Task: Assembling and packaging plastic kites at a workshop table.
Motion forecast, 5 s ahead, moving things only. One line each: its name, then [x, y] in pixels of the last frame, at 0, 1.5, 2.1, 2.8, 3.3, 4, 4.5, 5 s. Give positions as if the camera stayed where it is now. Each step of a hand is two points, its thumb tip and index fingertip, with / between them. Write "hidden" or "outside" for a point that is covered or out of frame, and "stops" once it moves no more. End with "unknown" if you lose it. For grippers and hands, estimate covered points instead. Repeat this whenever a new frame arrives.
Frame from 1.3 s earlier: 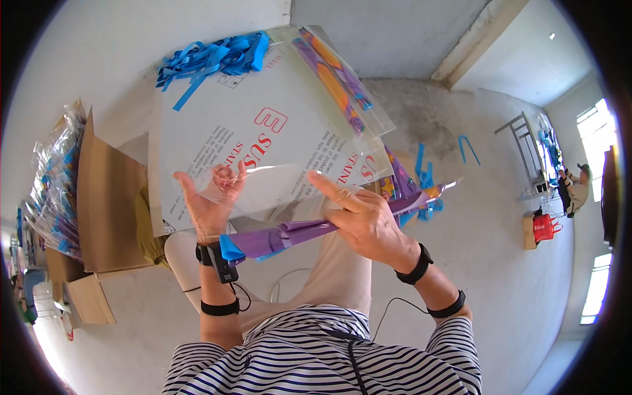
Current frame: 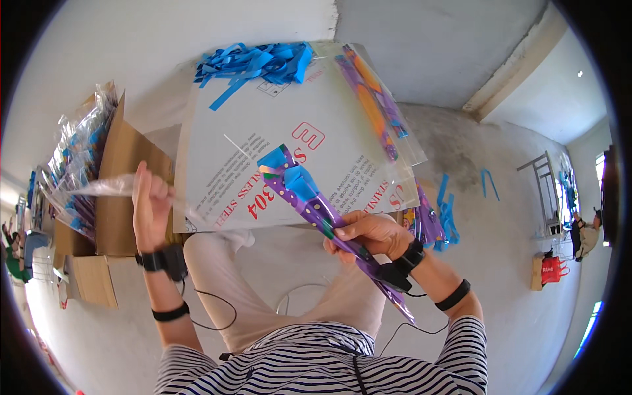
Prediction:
folded purple kite with blue ribbon: [336, 229] [350, 217] [398, 239] [425, 267] [420, 256] [422, 264] [406, 243] [385, 234]
clear plastic sleeve: [133, 186] [249, 169] [274, 164] [297, 174] [298, 176] [305, 189] [315, 196] [307, 192]
left hand: [146, 172]/[149, 158] [283, 201]/[278, 210] [308, 193]/[305, 189] [336, 216]/[331, 214] [338, 223]/[330, 220] [330, 219]/[330, 221] [345, 232]/[343, 229] [352, 230]/[345, 232]
right hand: [337, 232]/[327, 236] [344, 211]/[340, 217] [393, 230]/[389, 234] [416, 260]/[414, 263] [416, 249]/[411, 251] [421, 262]/[416, 265] [407, 244]/[400, 247] [382, 230]/[378, 233]

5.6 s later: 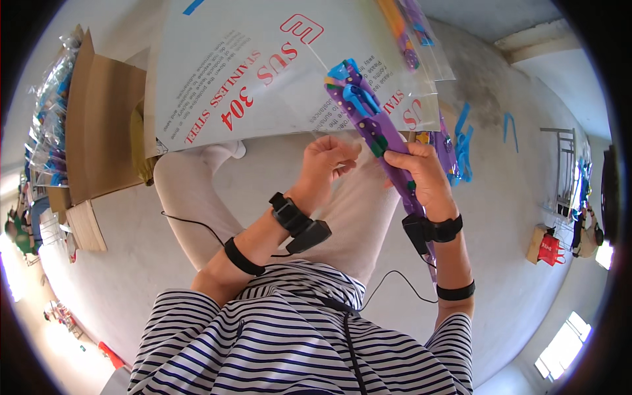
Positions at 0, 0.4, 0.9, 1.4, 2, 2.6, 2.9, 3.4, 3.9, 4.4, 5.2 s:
folded purple kite with blue ribbon: [397, 168] [406, 164] [430, 243] [416, 240] [402, 228] [390, 231] [393, 229] [394, 229] [393, 228] [391, 224] [394, 221]
clear plastic sleeve: [296, 94] [293, 88] [290, 83] [291, 82] [293, 84] [290, 87] [292, 85] [286, 88] [283, 88] [284, 88] [289, 93]
left hand: [354, 146]/[347, 149] [343, 132]/[345, 139] [332, 119]/[333, 128] [335, 119]/[342, 128] [348, 135]/[355, 131] [361, 161]/[351, 143] [339, 132]/[349, 132] [345, 141]/[359, 137] [353, 152]/[349, 137] [353, 154]/[351, 148] [350, 145]/[358, 148]
right hand: [387, 152]/[382, 155] [402, 155]/[393, 155] [427, 238]/[422, 241] [412, 231]/[406, 230] [398, 222]/[392, 218] [386, 215]/[379, 219] [391, 213]/[384, 221] [390, 213]/[384, 224] [388, 210]/[381, 219] [387, 209]/[382, 218] [387, 205]/[385, 216]

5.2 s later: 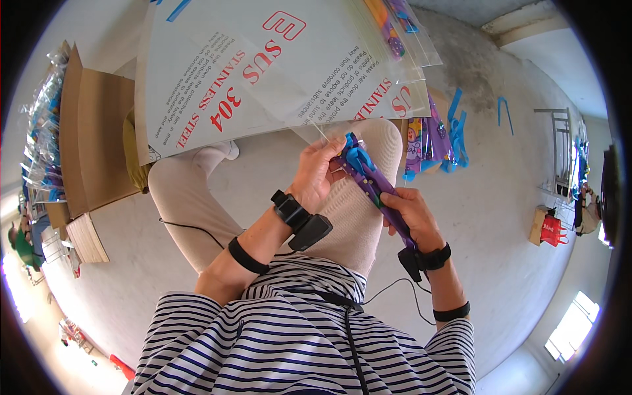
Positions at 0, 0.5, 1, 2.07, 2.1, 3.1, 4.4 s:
folded purple kite with blue ribbon: [391, 210] [391, 209] [390, 214] [387, 205] [388, 205] [386, 200] [362, 191]
left hand: [341, 137]/[349, 139] [352, 152]/[354, 148] [328, 132]/[336, 124] [329, 132]/[347, 134] [329, 132]/[347, 135] [337, 150]/[345, 152] [343, 148]/[347, 149]
right hand: [383, 194]/[382, 206] [382, 192]/[381, 205] [381, 200]/[381, 213] [380, 189]/[378, 202] [380, 189]/[377, 202] [376, 174]/[373, 187] [345, 166]/[358, 154]

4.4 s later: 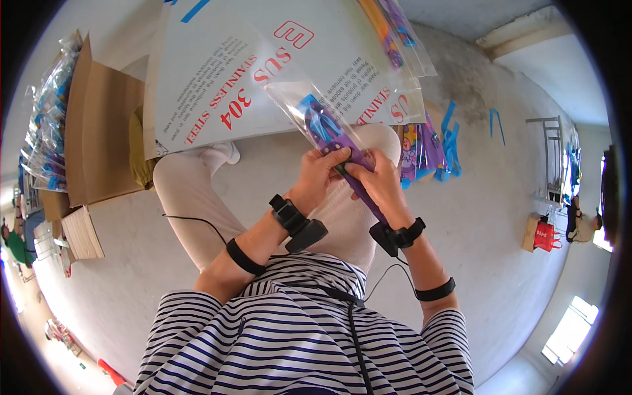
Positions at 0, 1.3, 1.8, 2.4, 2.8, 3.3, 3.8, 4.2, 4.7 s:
folded purple kite with blue ribbon: [363, 190] [339, 156] [321, 138] [307, 118] [295, 105] [288, 95] [285, 94] [282, 89] [272, 81]
clear plastic sleeve: [286, 91] [278, 80] [272, 93] [279, 87] [275, 86] [278, 87] [279, 89] [276, 84] [266, 75]
left hand: [346, 148]/[349, 150] [328, 126]/[337, 127] [309, 112]/[317, 114] [318, 121]/[325, 122] [309, 112]/[314, 114] [317, 123]/[323, 121] [313, 121]/[316, 119] [316, 124]/[320, 122] [323, 136]/[332, 140]
right hand: [348, 165]/[359, 156] [355, 179]/[353, 187] [382, 190]/[367, 207] [361, 178]/[350, 187] [367, 199]/[362, 204] [359, 178]/[353, 181] [351, 191]/[350, 196] [343, 169]/[351, 168] [342, 162]/[346, 164]

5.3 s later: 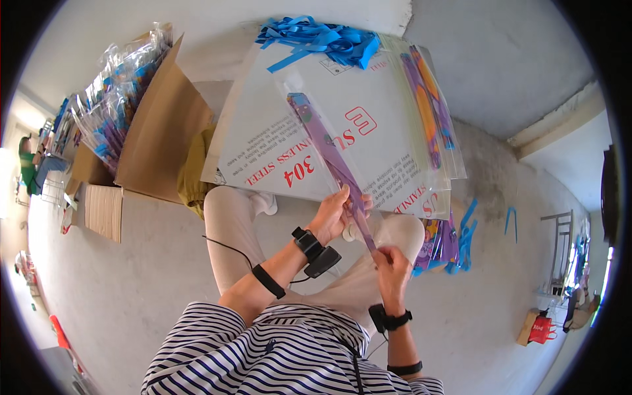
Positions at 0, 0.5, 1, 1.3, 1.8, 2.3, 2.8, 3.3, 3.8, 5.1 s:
folded purple kite with blue ribbon: [336, 165] [334, 153] [334, 151] [333, 148] [333, 149] [307, 142] [302, 142] [304, 143] [315, 150] [314, 149]
clear plastic sleeve: [333, 159] [333, 151] [334, 151] [333, 148] [333, 149] [307, 142] [302, 142] [304, 143] [315, 150] [314, 149]
left hand: [347, 184]/[364, 194] [354, 191]/[367, 199] [350, 188]/[363, 195] [350, 190]/[364, 197] [349, 192]/[360, 192] [342, 195]/[351, 189] [287, 151]/[279, 122] [239, 120]/[232, 112] [283, 140]/[281, 147] [246, 113]/[242, 106]
right hand: [378, 253]/[379, 255] [377, 252]/[374, 254] [371, 264]/[368, 266] [368, 260]/[365, 261] [398, 258]/[398, 257] [373, 221]/[370, 219] [328, 183]/[332, 148] [353, 177]/[360, 155] [407, 215]/[409, 212] [407, 220]/[405, 216]

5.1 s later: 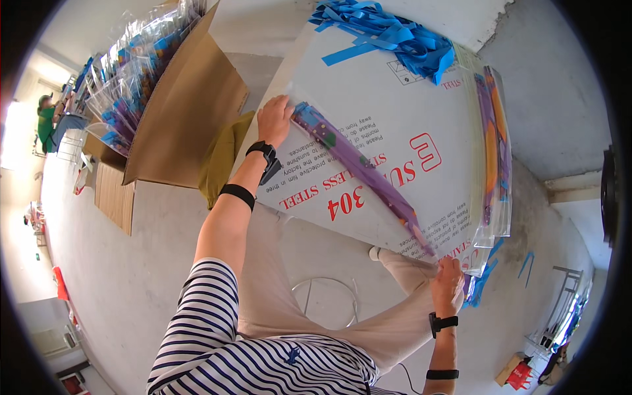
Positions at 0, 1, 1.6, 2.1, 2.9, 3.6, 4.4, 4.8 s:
folded purple kite with blue ribbon: [367, 173] [367, 173] [374, 183] [371, 182] [370, 174] [352, 163] [351, 173] [350, 173]
clear plastic sleeve: [367, 173] [367, 173] [374, 183] [371, 182] [370, 174] [352, 163] [351, 173] [350, 173]
left hand: [291, 108]/[287, 97] [285, 103]/[273, 94] [308, 116]/[291, 93] [365, 204]/[384, 174] [343, 196]/[346, 195] [337, 144]/[337, 144] [373, 214]/[372, 208] [377, 215]/[375, 210]
right hand: [443, 269]/[442, 265] [449, 270]/[450, 266] [446, 269]/[447, 267] [448, 267]/[451, 265] [417, 235]/[416, 231] [402, 261]/[397, 260] [389, 265]/[390, 265] [389, 263]/[390, 261]

